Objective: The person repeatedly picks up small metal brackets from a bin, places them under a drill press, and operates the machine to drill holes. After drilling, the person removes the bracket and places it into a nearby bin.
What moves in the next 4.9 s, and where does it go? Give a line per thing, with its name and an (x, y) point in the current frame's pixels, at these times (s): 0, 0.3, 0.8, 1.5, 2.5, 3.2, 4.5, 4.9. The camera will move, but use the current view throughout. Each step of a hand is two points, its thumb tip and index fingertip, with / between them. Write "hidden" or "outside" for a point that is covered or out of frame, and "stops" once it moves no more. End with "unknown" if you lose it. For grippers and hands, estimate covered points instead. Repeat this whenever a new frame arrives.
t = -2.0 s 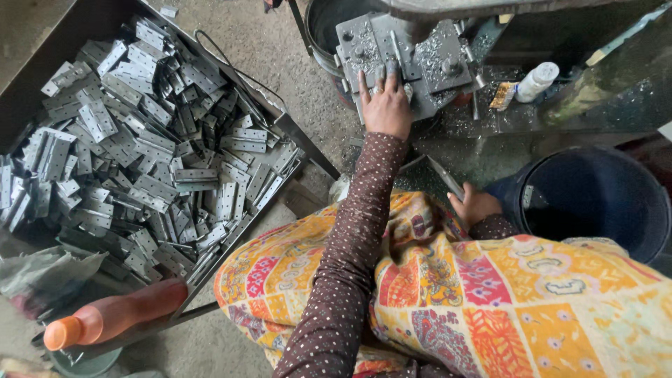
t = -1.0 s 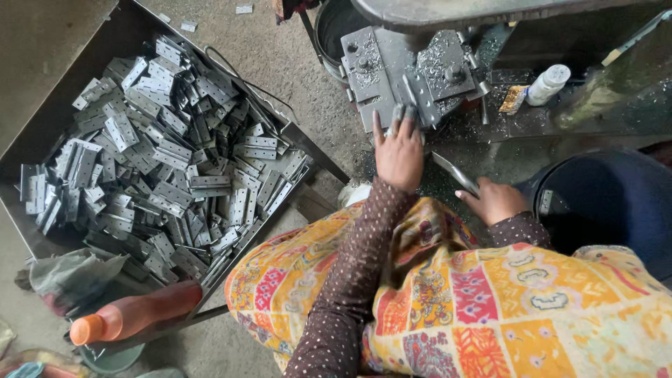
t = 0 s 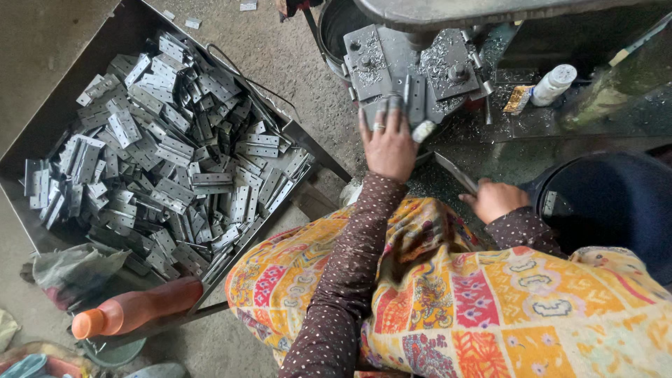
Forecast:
metal crank lever handle: (457, 174) (457, 170) (456, 173) (455, 173) (458, 177) (459, 175) (456, 169) (473, 161)
steel hinge with holes: (407, 100) (410, 84) (409, 86) (406, 86) (412, 85) (408, 73) (398, 44) (398, 44)
left hand: (411, 129)/(401, 104) (414, 116)/(410, 100) (415, 116)/(413, 99) (418, 119)/(410, 99) (413, 115)/(410, 97) (411, 111)/(408, 91) (396, 117)/(395, 90) (257, 191)/(246, 182)
right hand: (460, 196)/(484, 195) (464, 193)/(485, 189) (458, 192)/(479, 191) (458, 194)/(473, 192) (465, 198)/(484, 194) (463, 195)/(483, 193) (461, 191)/(478, 192) (475, 185)/(501, 185)

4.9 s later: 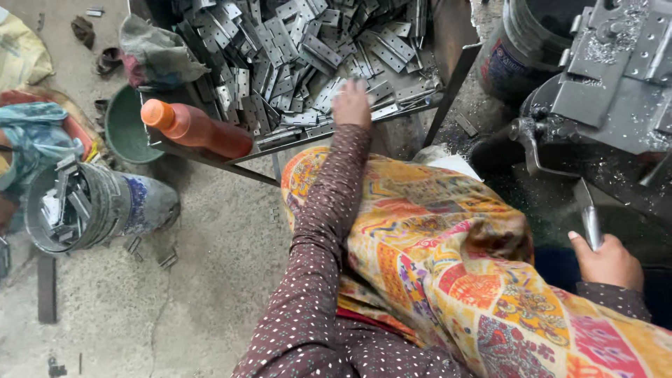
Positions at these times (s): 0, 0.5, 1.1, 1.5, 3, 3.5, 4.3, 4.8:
metal crank lever handle: (588, 212) (590, 212) (583, 216) (571, 217) (564, 215) (545, 222) (554, 221) (542, 218)
steel hinge with holes: (338, 97) (345, 86) (367, 81) (553, 59) (622, 100) (640, 89) (634, 78) (643, 53)
left hand: (365, 96)/(362, 79) (350, 104)/(342, 85) (365, 92)/(358, 82) (531, 94)/(546, 64) (596, 132)/(598, 115) (607, 121)/(632, 94) (597, 111)/(606, 97) (605, 92)/(605, 88)
right hand: (572, 234)/(593, 251) (574, 234)/(596, 252) (571, 237)/(590, 249) (560, 238)/(578, 250) (555, 239)/(575, 253) (538, 237)/(549, 244) (543, 241)/(560, 254) (533, 234)/(546, 244)

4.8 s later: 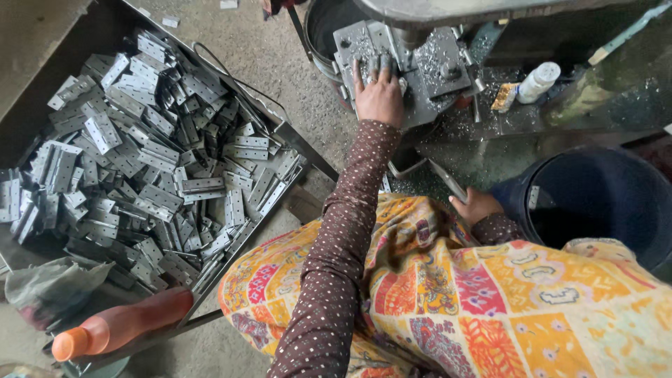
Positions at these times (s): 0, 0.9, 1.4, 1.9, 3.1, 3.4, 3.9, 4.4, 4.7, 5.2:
metal crank lever handle: (447, 181) (457, 170) (455, 167) (450, 183) (455, 176) (452, 181) (454, 179) (466, 164) stops
steel hinge with holes: (391, 50) (389, 84) (414, 104) (410, 87) (406, 62) (406, 59) (404, 45) (393, 46) stops
steel hinge with holes: (234, 208) (234, 208) (234, 208) (234, 208) (234, 208) (234, 208) (234, 208) (234, 208) (233, 194) (232, 188)
left hand: (390, 87)/(391, 82) (411, 95)/(406, 86) (418, 141)/(407, 113) (413, 113)/(407, 94) (407, 94)/(405, 80) (407, 99)/(405, 81) (406, 86)/(406, 80) (314, 162)/(307, 142) (236, 199)/(229, 197) (235, 193)/(231, 189)
right hand: (449, 198)/(466, 197) (459, 185)/(476, 169) (460, 187)/(483, 184) (456, 196)/(469, 194) (459, 196)/(480, 196) (456, 198)/(470, 195) (457, 193)/(471, 189) (469, 190)/(495, 192) (468, 186)/(494, 186) (466, 183)/(488, 179)

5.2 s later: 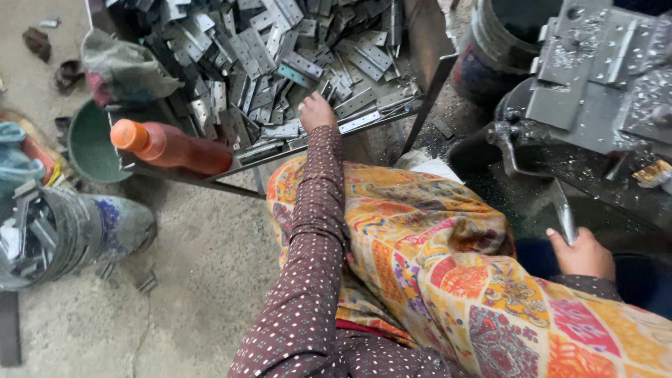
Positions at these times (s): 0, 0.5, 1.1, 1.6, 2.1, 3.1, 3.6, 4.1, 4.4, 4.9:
metal crank lever handle: (564, 211) (554, 209) (549, 211) (543, 214) (529, 222) (529, 221) (524, 217) (533, 216) (520, 219) (546, 213)
steel hinge with holes: (318, 97) (387, 91) (582, 112) (579, 116) (583, 112) (597, 76) (593, 79) (595, 77) (601, 65) (585, 123)
left hand: (319, 103)/(317, 97) (380, 95)/(378, 76) (551, 150)/(576, 115) (569, 141)/(577, 117) (570, 142)/(579, 119) (579, 108)/(583, 92) (571, 116)/(581, 94) (572, 114)/(574, 105) (584, 94)/(585, 88) (573, 155)/(580, 139)
right hand: (550, 231)/(571, 240) (545, 231)/(564, 240) (538, 234)/(560, 243) (537, 239)/(557, 245) (520, 243)/(532, 249) (523, 236)/(538, 244) (515, 237)/(527, 251) (526, 240)/(541, 251) (516, 236)/(529, 239) (540, 234)/(558, 241)

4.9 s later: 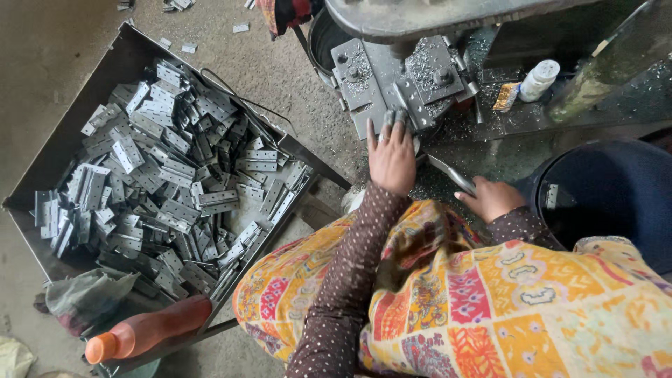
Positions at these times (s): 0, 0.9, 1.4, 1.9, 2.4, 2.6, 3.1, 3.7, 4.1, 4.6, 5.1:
metal crank lever handle: (452, 174) (452, 170) (454, 173) (452, 180) (453, 179) (452, 177) (454, 177) (455, 177) (457, 176) (464, 164) (473, 164)
steel hinge with holes: (406, 105) (384, 89) (401, 94) (397, 88) (398, 75) (395, 72) (392, 63) (388, 59) stops
left hand: (410, 135)/(407, 120) (376, 111)/(361, 86) (405, 117)/(402, 93) (404, 119)/(397, 100) (399, 103)/(400, 95) (402, 111)/(400, 100) (399, 96)/(397, 87) (394, 97)/(395, 81) (393, 123)/(394, 107) (257, 198)/(250, 187) (268, 185)/(265, 176)
right hand: (458, 194)/(478, 188) (458, 192)/(479, 188) (458, 193)/(481, 191) (457, 199)/(471, 193) (457, 195)/(475, 191) (456, 197)/(470, 193) (457, 193)/(475, 187) (462, 196)/(482, 194) (459, 195)/(478, 186) (468, 188)/(495, 185) (476, 187)/(502, 186)

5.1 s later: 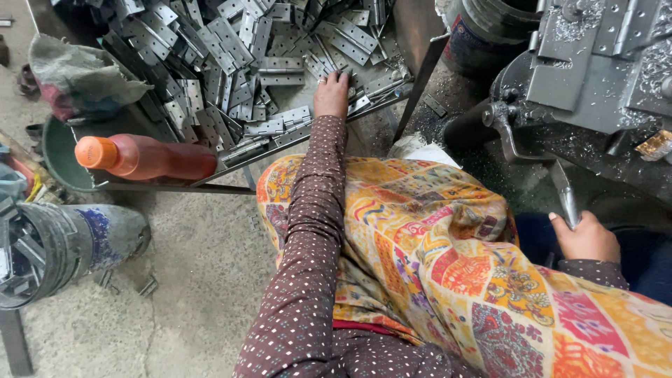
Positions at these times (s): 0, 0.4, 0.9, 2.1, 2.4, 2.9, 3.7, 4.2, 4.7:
metal crank lever handle: (564, 192) (567, 191) (566, 192) (565, 190) (566, 190) (575, 182) hidden hidden hidden
steel hinge with holes: (344, 86) (346, 85) (348, 83) (357, 95) (359, 94) (595, 171) (623, 207) (620, 205) (617, 205)
left hand: (341, 87)/(344, 76) (345, 85)/(346, 75) (348, 85)/(345, 71) (348, 114)/(356, 92) (353, 106)/(343, 84) (511, 175)/(543, 143) (568, 214)/(585, 176) (570, 213)/(583, 175) (556, 209)/(574, 174)
right hand: (553, 215)/(574, 227) (556, 215)/(576, 227) (554, 214)/(575, 228) (552, 211)/(573, 223) (552, 209)/(580, 211) (579, 208)/(586, 193) (588, 206)/(583, 197) stops

